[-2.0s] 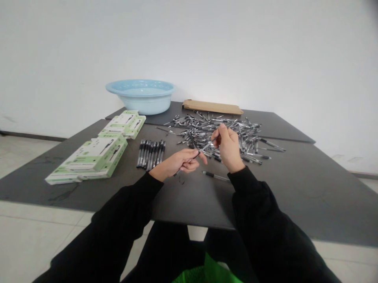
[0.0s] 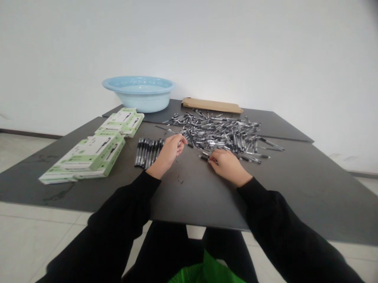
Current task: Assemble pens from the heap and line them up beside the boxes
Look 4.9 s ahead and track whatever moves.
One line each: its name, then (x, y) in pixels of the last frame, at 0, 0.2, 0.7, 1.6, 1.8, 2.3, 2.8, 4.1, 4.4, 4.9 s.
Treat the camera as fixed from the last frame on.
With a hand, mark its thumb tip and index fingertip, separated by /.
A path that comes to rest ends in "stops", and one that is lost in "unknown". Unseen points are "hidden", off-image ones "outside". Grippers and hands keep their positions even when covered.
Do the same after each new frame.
thin pen refill: hidden hidden hidden (275, 145) (275, 143) (253, 141) hidden hidden hidden hidden
left hand: (183, 135)/(185, 144) (183, 136)/(185, 144) (187, 138)/(187, 146) (235, 137)/(233, 146) (224, 131)/(223, 139) (187, 124)/(188, 132) (183, 126)/(185, 134) (196, 138)/(196, 146) (201, 143)/(201, 152) (196, 139)/(197, 147)
right hand: (211, 161)/(211, 163) (211, 161)/(210, 163) (213, 157)/(214, 156) (286, 140)/(278, 149) (283, 140)/(276, 148) (252, 141)/(253, 149) (215, 143)/(210, 142) (210, 148)/(208, 150) (214, 147)/(209, 149) (208, 148)/(205, 149)

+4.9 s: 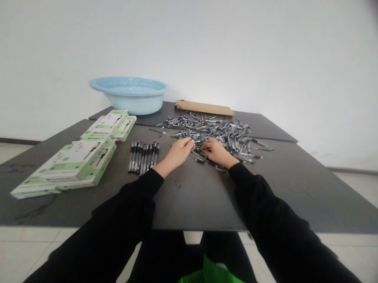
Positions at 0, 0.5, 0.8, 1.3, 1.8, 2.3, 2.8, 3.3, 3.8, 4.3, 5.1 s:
black gel pen with clear barrel: hidden hidden (192, 150) (194, 151) (196, 151) (197, 148) (198, 148) (199, 147) (199, 149) (195, 153) (200, 148)
left hand: (193, 142)/(194, 150) (194, 143)/(194, 151) (198, 148)/(194, 156) (199, 151)/(194, 158) (200, 153)/(196, 159) (202, 150)/(199, 155) (206, 148)/(203, 152) (201, 144)/(202, 151) (201, 144)/(202, 151) (201, 146)/(200, 152) (200, 146)/(203, 152)
right hand: (204, 151)/(201, 152) (205, 150)/(202, 151) (208, 145)/(207, 145) (206, 147)/(206, 146) (203, 150)/(203, 149) (206, 145)/(204, 144) (205, 141)/(205, 143) (211, 136)/(209, 139) (209, 137)/(207, 141) stops

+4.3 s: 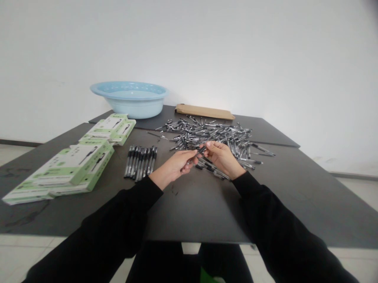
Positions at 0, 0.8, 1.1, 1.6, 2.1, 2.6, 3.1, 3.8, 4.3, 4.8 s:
black gel pen with clear barrel: (193, 159) (198, 154) (198, 153) (189, 149) (188, 150) (187, 149) (190, 153) (191, 155) (192, 157) (190, 154)
right hand: (206, 143)/(204, 147) (208, 142)/(205, 146) (208, 142)/(206, 146) (213, 149)/(211, 148) (210, 159)/(211, 161) (214, 151)/(214, 152) (215, 149)/(214, 148) (211, 154)/(209, 152) (212, 154)/(211, 152) (212, 149)/(210, 146)

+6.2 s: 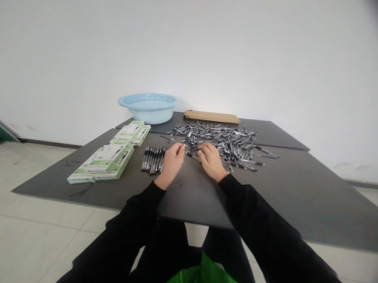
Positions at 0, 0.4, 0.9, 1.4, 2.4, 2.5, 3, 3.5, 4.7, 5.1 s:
black gel pen with clear barrel: (182, 146) (182, 155) (171, 164) (167, 163) hidden hidden hidden hidden hidden hidden
left hand: (184, 147)/(187, 149) (183, 164)/(184, 168) (149, 161)/(148, 152) (154, 163)/(152, 154) (155, 165)/(153, 156) (155, 165)/(153, 156) (156, 172)/(154, 161) (140, 162)/(146, 160) (146, 168)/(150, 164) (149, 170)/(152, 164)
right hand: (200, 152)/(197, 150) (180, 152)/(182, 162) (169, 155)/(171, 162) (166, 154)/(167, 159) (155, 158)/(156, 150) (155, 159)/(156, 151) (157, 164)/(156, 155) (164, 154)/(160, 154) (167, 157)/(164, 161) (167, 157)/(163, 161)

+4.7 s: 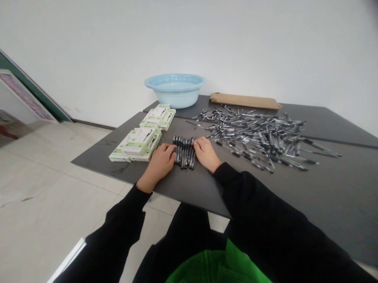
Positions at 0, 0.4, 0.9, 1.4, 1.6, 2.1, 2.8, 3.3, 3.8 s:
left hand: (174, 153)/(177, 148) (177, 154)/(179, 148) (179, 155)/(181, 149) (179, 157)/(181, 151) (180, 158)/(182, 151) (182, 159)/(183, 151) (184, 162)/(186, 153) (185, 163)/(187, 155) (182, 156)/(183, 148)
right hand: (195, 142)/(191, 146) (195, 142)/(190, 146) (195, 142)/(190, 146) (195, 142)/(190, 146) (195, 143)/(191, 147) (195, 142)/(191, 147) (196, 141)/(192, 145) (196, 141)/(192, 146) (191, 148)/(191, 156)

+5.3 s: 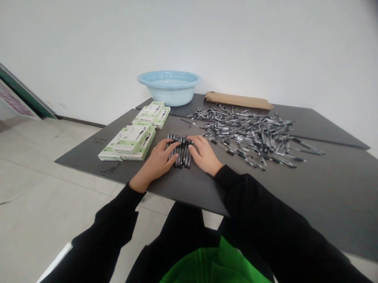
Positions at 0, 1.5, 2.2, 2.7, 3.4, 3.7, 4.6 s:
clear pen with black grip: hidden (234, 149) (234, 150) (222, 143) (211, 147) (211, 148) (210, 135)
left hand: (177, 154)/(179, 143) (186, 144)/(189, 141) (219, 142)/(218, 149) (222, 137)/(222, 143) (211, 133)/(214, 140) (212, 135)/(215, 142) (218, 134)/(217, 139)
right hand: (189, 146)/(185, 141) (236, 150)/(232, 147) (240, 155)/(240, 157) (225, 147)/(222, 146) (221, 136)/(218, 135) (220, 136)/(217, 136) (233, 132)/(226, 127)

